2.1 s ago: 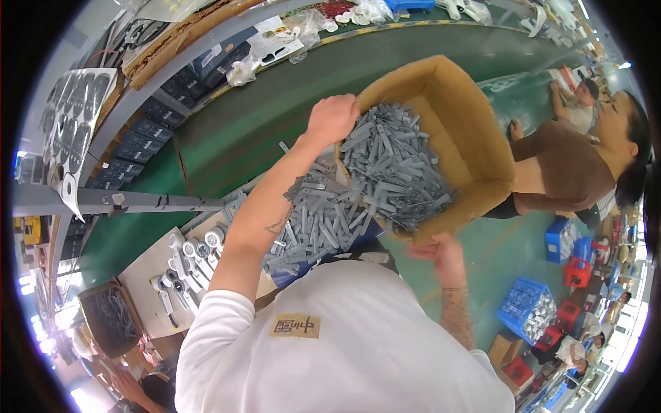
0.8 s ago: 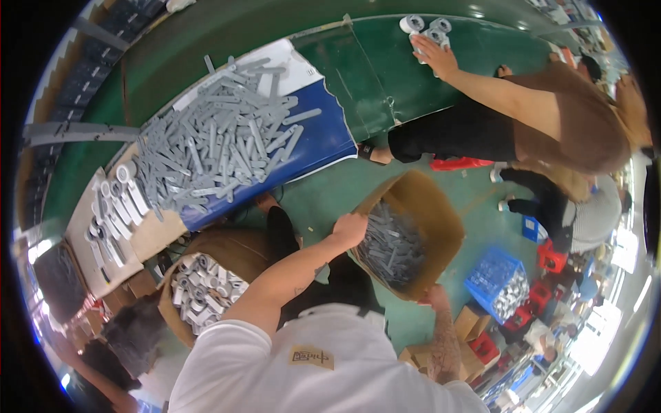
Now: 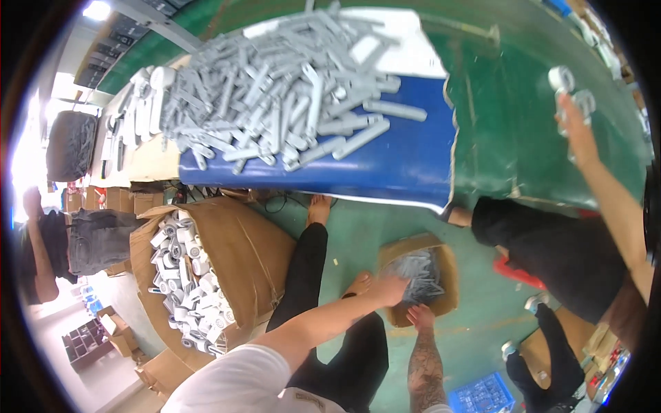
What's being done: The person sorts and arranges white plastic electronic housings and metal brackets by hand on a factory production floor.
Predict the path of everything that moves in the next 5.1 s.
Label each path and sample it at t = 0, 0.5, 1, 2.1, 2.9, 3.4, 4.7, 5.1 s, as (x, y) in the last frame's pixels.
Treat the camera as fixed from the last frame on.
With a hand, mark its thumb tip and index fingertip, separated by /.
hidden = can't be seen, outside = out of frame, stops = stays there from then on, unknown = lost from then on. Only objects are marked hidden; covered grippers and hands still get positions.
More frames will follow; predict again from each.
pile of gray strips: (274, 93) (274, 93) (262, 81) (241, 86) (258, 87) (279, 93) (275, 100) (265, 102)
single gray strip: outside outside (315, 9) hidden hidden hidden hidden hidden
left hand: (401, 290)/(406, 282) (298, 17)/(292, 16) (313, 21)/(313, 19) (250, 155)/(272, 123) (224, 75)/(215, 53) (233, 72)/(231, 61) (313, 42)/(316, 17) (306, 66)/(306, 49)
right hand: (419, 306)/(418, 303) (339, 179)/(386, 120) (299, 123)/(317, 82) (271, 65)/(281, 52) (363, 92)/(378, 64) (343, 142)/(365, 103) (341, 136)/(347, 136) (346, 169)/(352, 167)

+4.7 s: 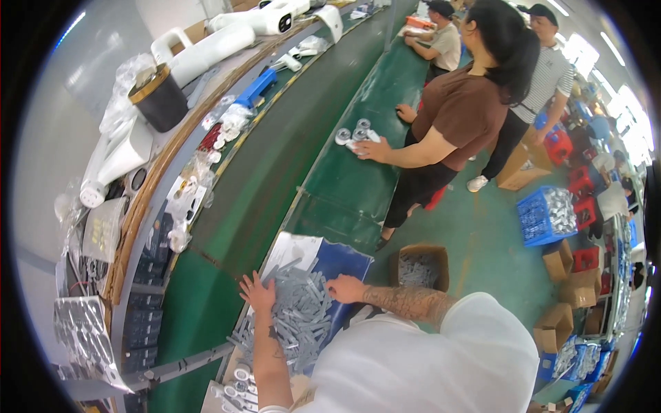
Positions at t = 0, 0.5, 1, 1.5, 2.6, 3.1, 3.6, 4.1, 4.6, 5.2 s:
pile of gray strips: (292, 315) (291, 318) (282, 311) (312, 305) stops
left hand: (272, 283)/(254, 273) (286, 292)/(271, 287) (328, 311)/(315, 299) (336, 306)/(325, 283) (330, 303)/(323, 286) (329, 294)/(327, 281) (322, 289)/(318, 286) (295, 300)/(291, 295) (286, 308)/(282, 303) (297, 300)/(291, 292)
right hand: (333, 292)/(332, 289) (347, 295)/(346, 292) (391, 214)/(392, 214) (362, 270)/(363, 248) (362, 268)/(361, 247) unknown

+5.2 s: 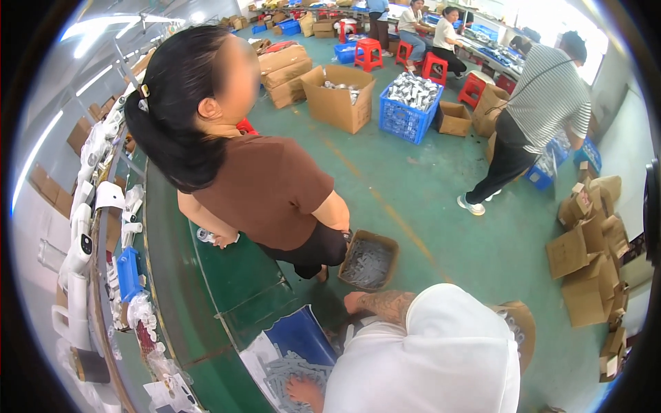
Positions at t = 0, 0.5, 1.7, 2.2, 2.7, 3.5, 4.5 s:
left hand: (304, 381)/(294, 380) (300, 383)/(293, 381) (280, 385)/(276, 384) (289, 391)/(287, 391) (301, 397)/(299, 398) (343, 361)/(346, 362) (388, 344)/(388, 346)
right hand: (348, 310)/(351, 308) (357, 317)/(361, 315) (349, 317)/(350, 315) (372, 291)/(374, 291) (323, 329)/(322, 324) (325, 349)/(323, 346) (351, 354)/(350, 353)

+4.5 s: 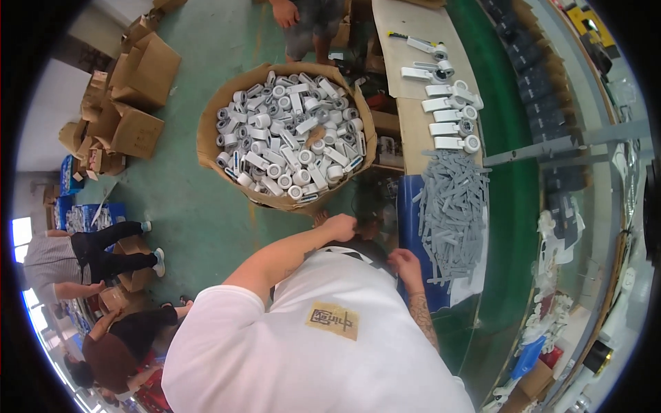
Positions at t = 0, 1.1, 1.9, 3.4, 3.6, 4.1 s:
brown cardboard scrap: (315, 135) (317, 136) (309, 148) (282, 175) (279, 178) (288, 179)
left hand: (351, 233)/(352, 228) (311, 153)/(309, 149) (302, 167)/(303, 168) (272, 171)/(278, 171) (277, 169)/(286, 170) (283, 179)/(285, 171)
right hand: (393, 254)/(392, 253) (386, 202)/(385, 201) (339, 158)/(340, 161) (295, 168)/(292, 161) (294, 168)/(291, 162) (288, 169)/(289, 167)

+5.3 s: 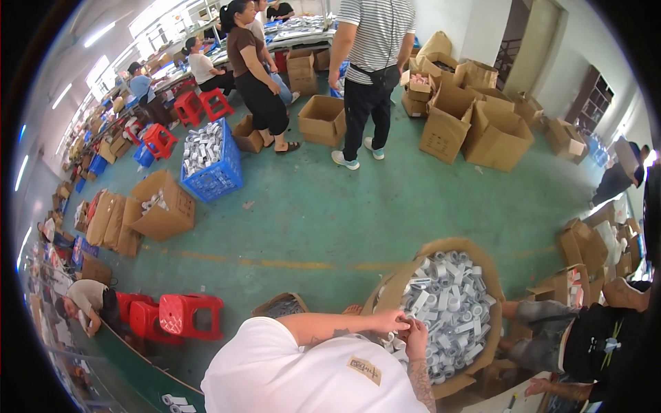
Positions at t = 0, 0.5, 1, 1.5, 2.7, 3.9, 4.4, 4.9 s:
left hand: (407, 327)/(404, 321) (415, 333)/(412, 326) (419, 342)/(430, 327) (422, 319)/(414, 319) (389, 318)/(379, 317) (360, 310)/(354, 306) (377, 310)/(376, 308) (192, 335)/(194, 338)
right hand: (412, 321)/(408, 320) (433, 333)/(423, 343) (449, 336)/(420, 322) (430, 348)/(411, 343) (406, 352)/(399, 355) (400, 349)/(396, 350) (421, 362)/(419, 361) (452, 328)/(451, 329)

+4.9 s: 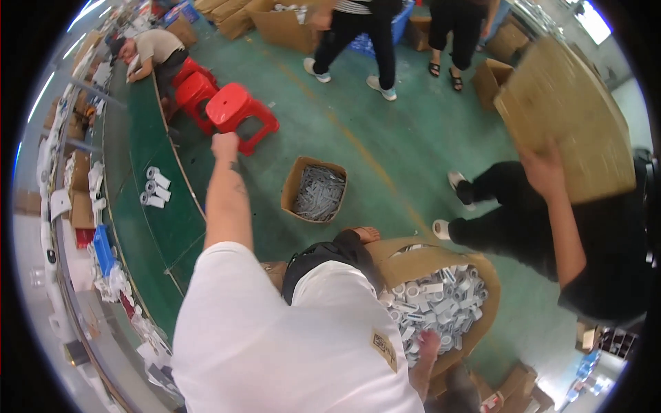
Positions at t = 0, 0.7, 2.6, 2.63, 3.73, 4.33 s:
white plastic housing: hidden hidden (429, 300) (429, 302) outside (344, 412)
left hand: (228, 137)/(226, 140) (373, 224)/(371, 209) (415, 302)/(429, 296) (414, 304)/(429, 298) (322, 411)/outside (345, 401)/(356, 408)
right hand: (423, 329)/(422, 329) (360, 321)/(354, 321) (422, 310)/(423, 306) (421, 312)/(422, 308) (329, 361)/(326, 358) (317, 371)/(317, 365)

